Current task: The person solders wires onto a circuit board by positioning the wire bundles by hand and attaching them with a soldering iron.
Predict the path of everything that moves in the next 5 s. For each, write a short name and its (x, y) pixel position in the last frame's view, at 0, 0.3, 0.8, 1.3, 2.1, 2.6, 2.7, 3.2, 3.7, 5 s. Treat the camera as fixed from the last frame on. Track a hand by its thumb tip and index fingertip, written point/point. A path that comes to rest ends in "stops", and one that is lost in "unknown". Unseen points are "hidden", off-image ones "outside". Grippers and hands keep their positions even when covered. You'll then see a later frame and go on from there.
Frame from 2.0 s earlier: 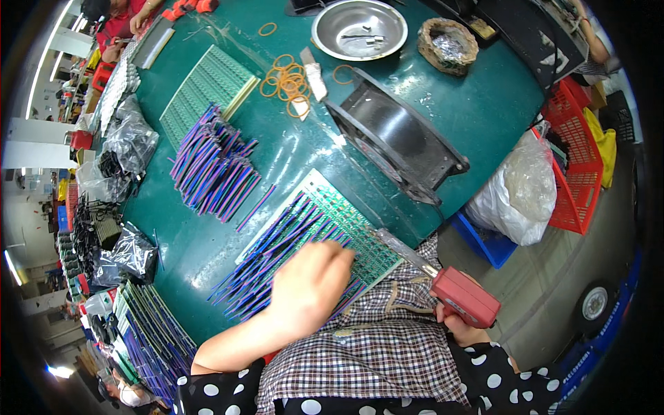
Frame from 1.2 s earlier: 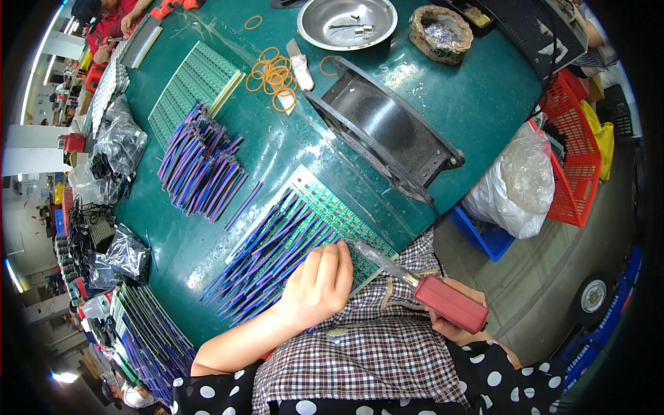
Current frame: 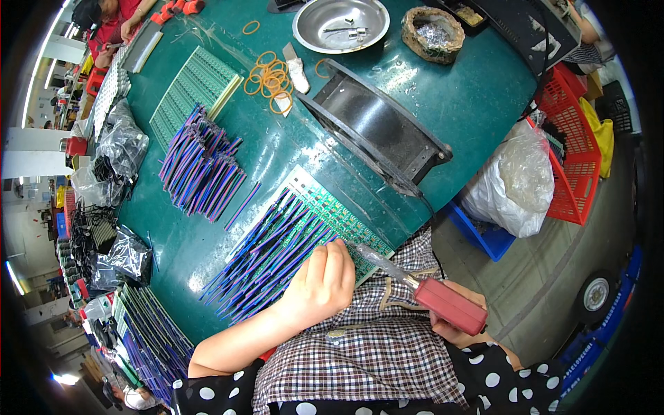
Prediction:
red-handled soldering iron: (432, 294) (445, 286) (444, 281) (446, 283) (439, 293) (436, 293) (434, 293) (437, 297) stops
blue-purple ribbon wire: (242, 205) (242, 205) (256, 181) (254, 197) (338, 248) stops
blue-purple ribbon wire: (333, 241) (335, 242) (317, 271) (317, 271) hidden hidden hidden hidden hidden hidden
left hand: (334, 258)/(338, 242) (337, 263)/(339, 241) (256, 200)/(253, 191) (261, 193)/(265, 185) (338, 263)/(342, 248) (338, 261)/(342, 245) (338, 263)/(340, 246) (337, 265)/(344, 245) (340, 263)/(343, 248) (340, 268)/(344, 252)
right hand: (417, 331)/(434, 284) (431, 320)/(442, 282) (430, 313)/(438, 282) (435, 322)/(443, 282) (427, 331)/(437, 288) (428, 323)/(434, 301) (428, 324)/(432, 301) (427, 334)/(443, 286) (423, 339)/(442, 289) (423, 342)/(439, 296)

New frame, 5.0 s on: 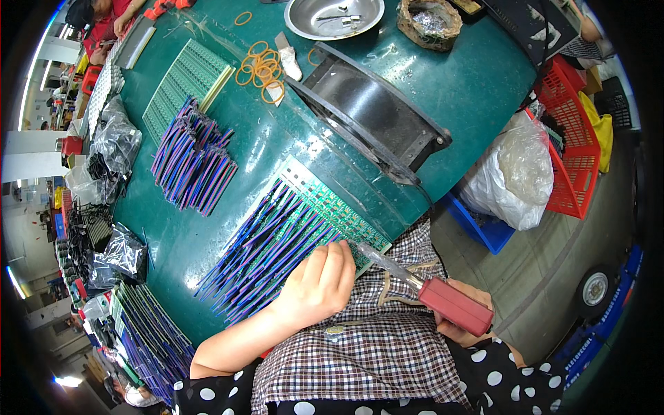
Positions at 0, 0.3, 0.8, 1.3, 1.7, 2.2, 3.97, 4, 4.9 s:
red-handled soldering iron: (436, 294) (436, 292) (448, 288) (445, 287) (437, 287) (440, 285) (456, 286) (455, 284) (436, 295)
left hand: (336, 261)/(340, 245) (336, 264)/(343, 242) (337, 265)/(344, 242) (328, 267)/(337, 239) (327, 267)/(335, 239) (327, 265)/(337, 237) (317, 263)/(327, 242) (333, 277)/(346, 254) (341, 265)/(346, 247)
right hand: (422, 336)/(439, 290) (423, 335)/(437, 288) (431, 333)/(445, 282) (433, 327)/(442, 277) (429, 330)/(437, 284) (429, 329)/(438, 280) (439, 313)/(446, 285) (439, 312)/(446, 284) (426, 333)/(438, 286)

